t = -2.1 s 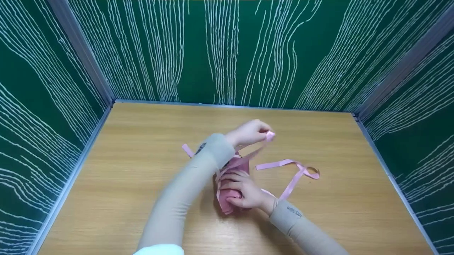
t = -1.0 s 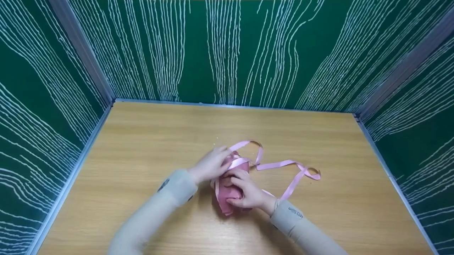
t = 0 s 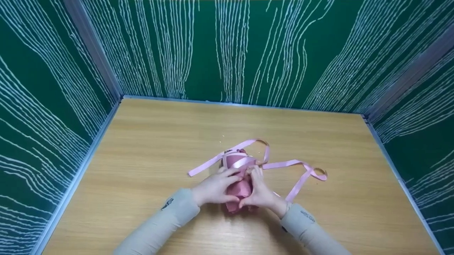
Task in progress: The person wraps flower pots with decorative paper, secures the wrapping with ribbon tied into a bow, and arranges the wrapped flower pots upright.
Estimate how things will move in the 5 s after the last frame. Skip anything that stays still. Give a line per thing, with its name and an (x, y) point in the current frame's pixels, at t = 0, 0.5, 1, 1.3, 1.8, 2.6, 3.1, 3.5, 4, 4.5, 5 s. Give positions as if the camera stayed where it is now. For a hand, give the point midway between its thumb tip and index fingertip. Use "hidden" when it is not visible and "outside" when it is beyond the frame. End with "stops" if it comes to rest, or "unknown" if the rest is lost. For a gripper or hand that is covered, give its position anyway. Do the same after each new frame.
pink satin ribbon: (241, 162) (241, 162) (241, 162) (241, 162) (241, 162) (266, 167) (267, 177) (270, 187) (264, 178) (237, 155) (231, 157)
right hand: (249, 188) (251, 189) (262, 186) (286, 178) (301, 175) (298, 178) (299, 189) (317, 185) (308, 153) (229, 136) (230, 133)

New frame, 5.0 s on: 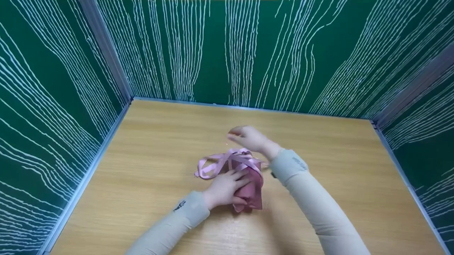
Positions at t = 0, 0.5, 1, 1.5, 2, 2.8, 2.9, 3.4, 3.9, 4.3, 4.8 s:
right hand: (237, 136) (267, 157) (269, 190) (268, 191) (273, 180) (273, 157) (274, 160) (270, 177) (271, 176) (276, 174) (278, 180)

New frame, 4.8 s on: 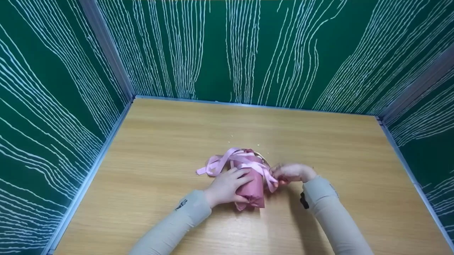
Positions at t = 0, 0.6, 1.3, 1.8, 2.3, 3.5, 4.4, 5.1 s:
pink satin ribbon: (245, 161) (245, 164) (245, 165) (245, 165) (248, 168) (247, 173) stops
left hand: (260, 188) (261, 188) (260, 188) (257, 187) (248, 167) (239, 170) (224, 180) (221, 180)
right hand: (281, 179) (278, 188) (273, 186) (273, 186) (274, 186) (278, 184) (287, 178) (307, 148)

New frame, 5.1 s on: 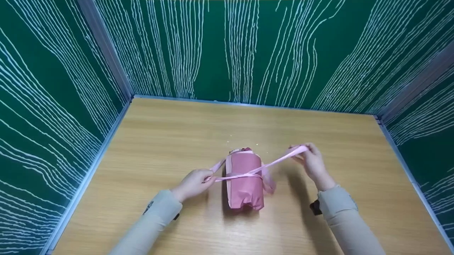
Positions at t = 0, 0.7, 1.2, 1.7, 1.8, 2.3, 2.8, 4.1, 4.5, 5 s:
pink satin ribbon: (249, 174) (249, 169) (245, 172) (243, 177) (242, 178) stops
left hand: (220, 179) (213, 173) (227, 173) (238, 181) (236, 182) (232, 177) (226, 182) (240, 175) (235, 179) (238, 181)
right hand: (305, 148) (335, 141) (302, 174) (260, 181) (262, 184) (265, 186) (276, 188) (258, 178) (268, 180) (270, 181)

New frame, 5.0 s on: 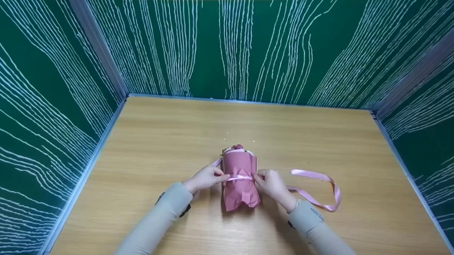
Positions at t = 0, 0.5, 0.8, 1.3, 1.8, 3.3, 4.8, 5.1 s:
pink satin ribbon: (242, 177) (242, 177) (244, 176) (244, 175) (244, 175) (243, 177) (253, 177) (252, 177)
left hand: (236, 179) (229, 172) (230, 173) (227, 183) (238, 160) (243, 165) stops
right hand: (267, 177) (268, 178) (269, 178) (270, 179) (271, 178) (268, 177) (295, 161) (276, 156)

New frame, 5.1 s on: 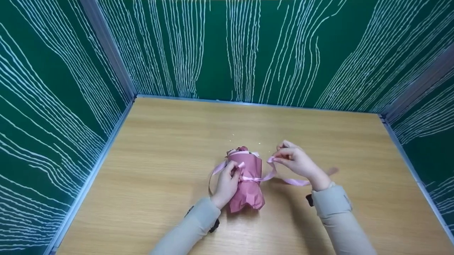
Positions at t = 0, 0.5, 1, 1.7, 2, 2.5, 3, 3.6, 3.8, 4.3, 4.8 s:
pink satin ribbon: (256, 179) (257, 163) (252, 167) (252, 167) (251, 167) (249, 166) (248, 167) (243, 171) (242, 170) (240, 172) (238, 171)
left hand: (251, 168) (253, 169) (254, 169) (255, 168) (255, 169) (256, 168) (254, 166) (248, 161) (244, 160) (237, 166) (210, 157)
right hand: (281, 158) (257, 150) (241, 143) (266, 151) (263, 155) (254, 165) (254, 168) (253, 169) stops

